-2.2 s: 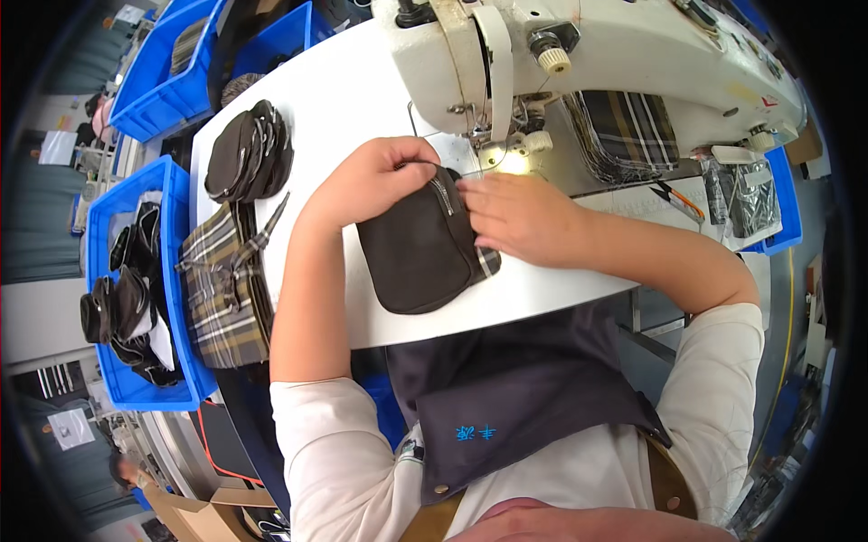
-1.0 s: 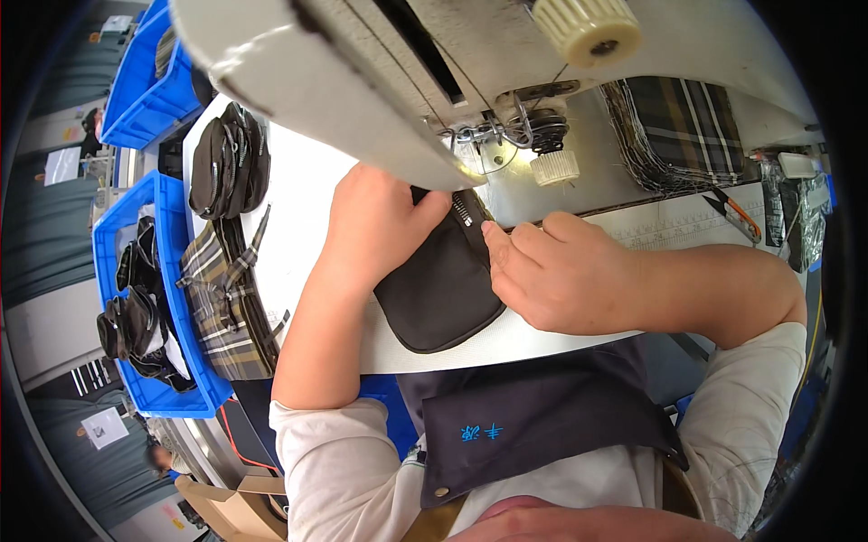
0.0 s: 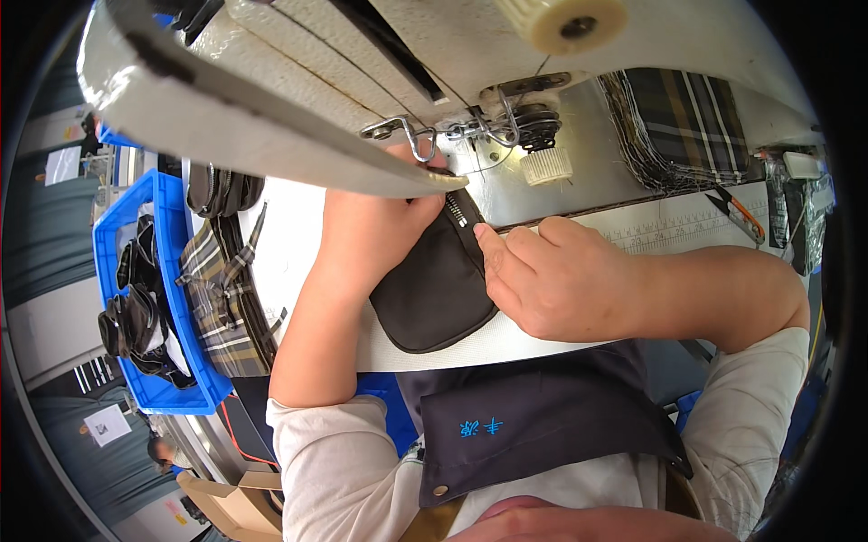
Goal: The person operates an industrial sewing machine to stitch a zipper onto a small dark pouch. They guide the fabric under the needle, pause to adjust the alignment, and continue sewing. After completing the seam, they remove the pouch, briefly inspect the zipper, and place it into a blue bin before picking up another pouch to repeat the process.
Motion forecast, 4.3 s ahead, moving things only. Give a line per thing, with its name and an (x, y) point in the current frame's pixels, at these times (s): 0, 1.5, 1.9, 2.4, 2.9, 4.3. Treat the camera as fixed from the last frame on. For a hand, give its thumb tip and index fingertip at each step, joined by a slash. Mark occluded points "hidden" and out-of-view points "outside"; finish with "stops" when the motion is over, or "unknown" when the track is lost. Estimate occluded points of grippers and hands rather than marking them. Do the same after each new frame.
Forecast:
dark zippered pouch with plaid lining: (433, 274) (417, 178) (418, 172) (413, 165) (412, 157) (407, 122)
left hand: (434, 183)/(420, 161) (470, 232)/(475, 174) (464, 225)/(478, 179) (461, 218)/(474, 164) (466, 192)/(474, 166) (439, 157)/(444, 128)
right hand: (517, 279)/(507, 257) (514, 216)/(511, 200) (527, 225)/(513, 209) (517, 221)/(499, 190) (516, 230)/(490, 197) (491, 142)/(493, 131)

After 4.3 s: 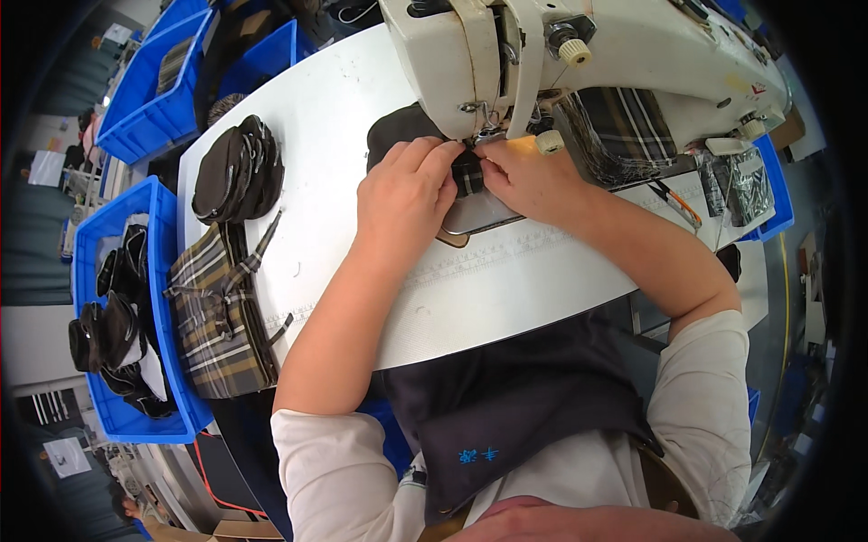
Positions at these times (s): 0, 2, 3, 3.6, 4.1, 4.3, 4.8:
dark zippered pouch with plaid lining: (420, 146) (420, 160) (414, 165) stops
left hand: (446, 173)/(453, 149) (460, 190)/(467, 177) (457, 183)/(465, 165) (451, 177)/(462, 165) (448, 174)/(456, 165) stops
right hand: (482, 166)/(485, 156) (508, 215)/(499, 203) (509, 206)/(496, 195) (506, 205)/(468, 187) (504, 206)/(470, 187) stops

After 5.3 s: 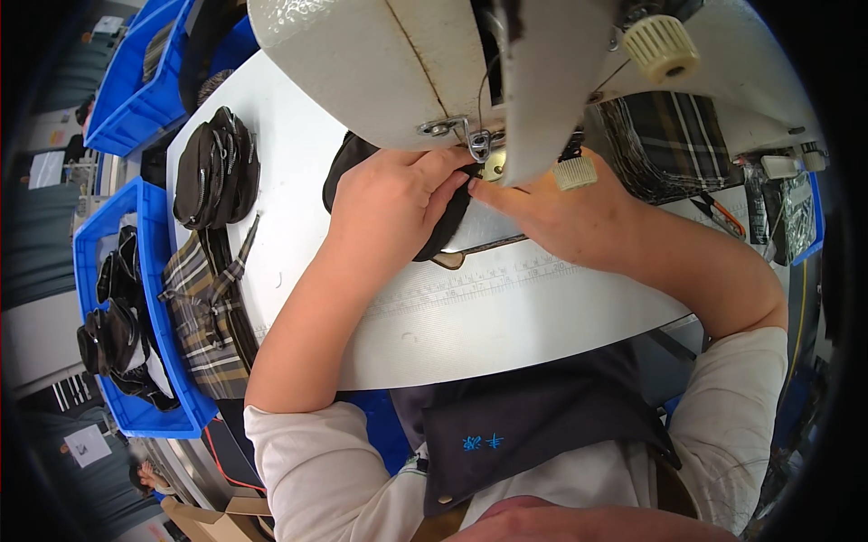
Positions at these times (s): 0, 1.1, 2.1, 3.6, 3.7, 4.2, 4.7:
dark zippered pouch with plaid lining: (400, 187) (402, 191) (414, 210) (415, 204) stops
left hand: (458, 175)/(461, 157) (440, 243)/(457, 170) (435, 177)/(437, 157) (459, 255)/(470, 190) (451, 250)/(470, 188) (443, 231)/(478, 191) (442, 227)/(481, 187)
right hand: (519, 204)/(477, 184) (514, 204)/(489, 189) (518, 228)/(514, 222) (523, 218)/(513, 210) (516, 234)/(507, 224) (510, 256)/(504, 234) (520, 262)/(514, 244)

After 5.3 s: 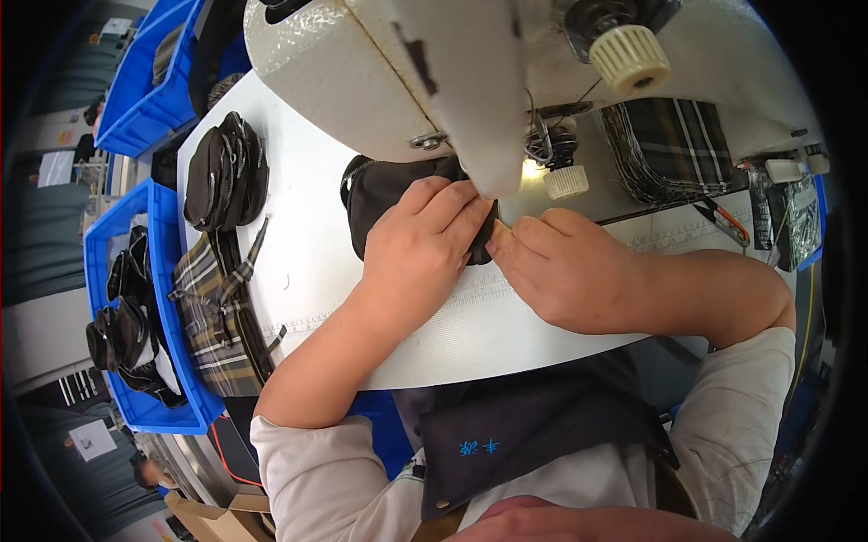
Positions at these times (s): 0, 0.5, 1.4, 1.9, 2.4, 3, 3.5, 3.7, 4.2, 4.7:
dark zippered pouch with plaid lining: (418, 206) (410, 189) (408, 180) (415, 172) (410, 173) (410, 179) (413, 179) stops
left hand: (454, 241)/(484, 196) (463, 216)/(477, 168) (452, 208)/(453, 181) (461, 180)/(441, 169) (450, 187)/(464, 153) (455, 186)/(458, 154) (459, 194)/(461, 166) (458, 184)/(456, 161) (460, 199)/(451, 171) (441, 184)/(442, 154)
right hand: (530, 274)/(522, 255) (516, 246)/(506, 228) (516, 233)/(505, 217) (493, 177)/(488, 159) (488, 179)/(494, 169) (492, 183)/(482, 167) (495, 182)/(486, 171) (494, 179)/(483, 160) (492, 179)/(495, 168) (495, 170)/(488, 164)

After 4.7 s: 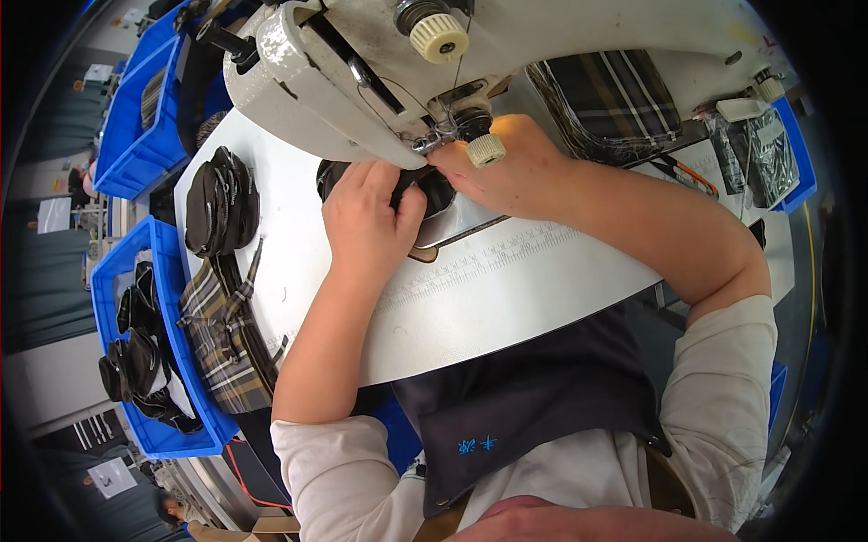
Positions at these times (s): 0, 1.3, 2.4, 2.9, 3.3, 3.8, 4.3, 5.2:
dark zippered pouch with plaid lining: (389, 187) (385, 192) (386, 195) (384, 189) (377, 181) (373, 179) (376, 176) (370, 184)
left hand: (411, 187)/(408, 159) (422, 181)/(424, 169) (432, 199)/(436, 181) (436, 197)/(439, 181) (429, 184)/(433, 167) (420, 182)/(422, 164) (427, 177)/(425, 164) (423, 183)/(414, 170)
right hand: (460, 168)/(452, 163) (452, 180)/(428, 160) (484, 243)/(454, 217) (478, 248)/(459, 222) (475, 234)/(453, 208) (474, 239)/(455, 210) (474, 237)/(452, 206) (469, 247)/(447, 213)

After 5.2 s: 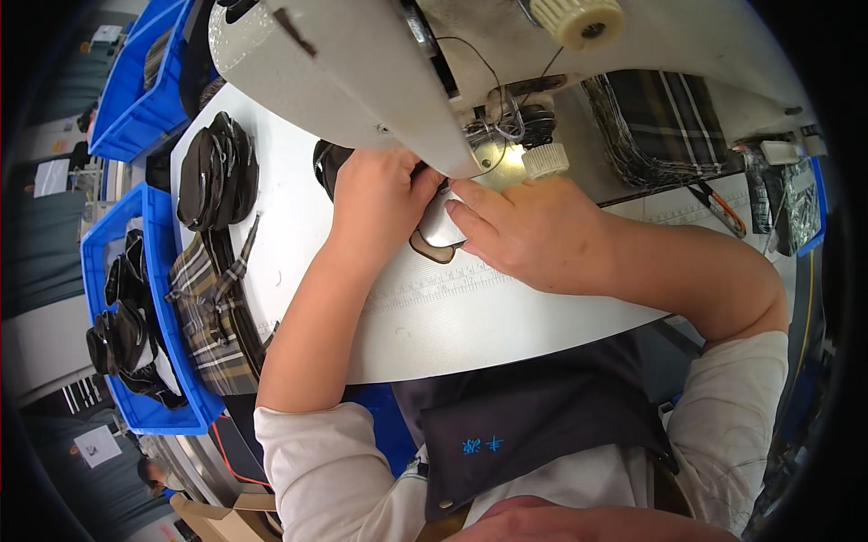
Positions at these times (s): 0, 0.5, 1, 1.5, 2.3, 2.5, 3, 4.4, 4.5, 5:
dark zippered pouch with plaid lining: (382, 165) (382, 158) (384, 175) (383, 178) (386, 177) (384, 176) (385, 186) (389, 193) stops
left hand: (441, 169)/(432, 154) (446, 159)/(437, 146) (442, 195)/(427, 151) (443, 211)/(436, 165) (416, 196)/(427, 149) (420, 195)/(436, 152) (434, 182)/(436, 169) (433, 177)/(452, 155) (436, 173)/(458, 152) (435, 184)/(458, 162)
right hand: (484, 245)/(465, 207) (486, 230)/(475, 201) (487, 229)/(473, 198) (500, 226)/(462, 199) (492, 229)/(456, 201) (490, 226)/(457, 197) (487, 219)/(471, 194) (498, 222)/(477, 196) stops

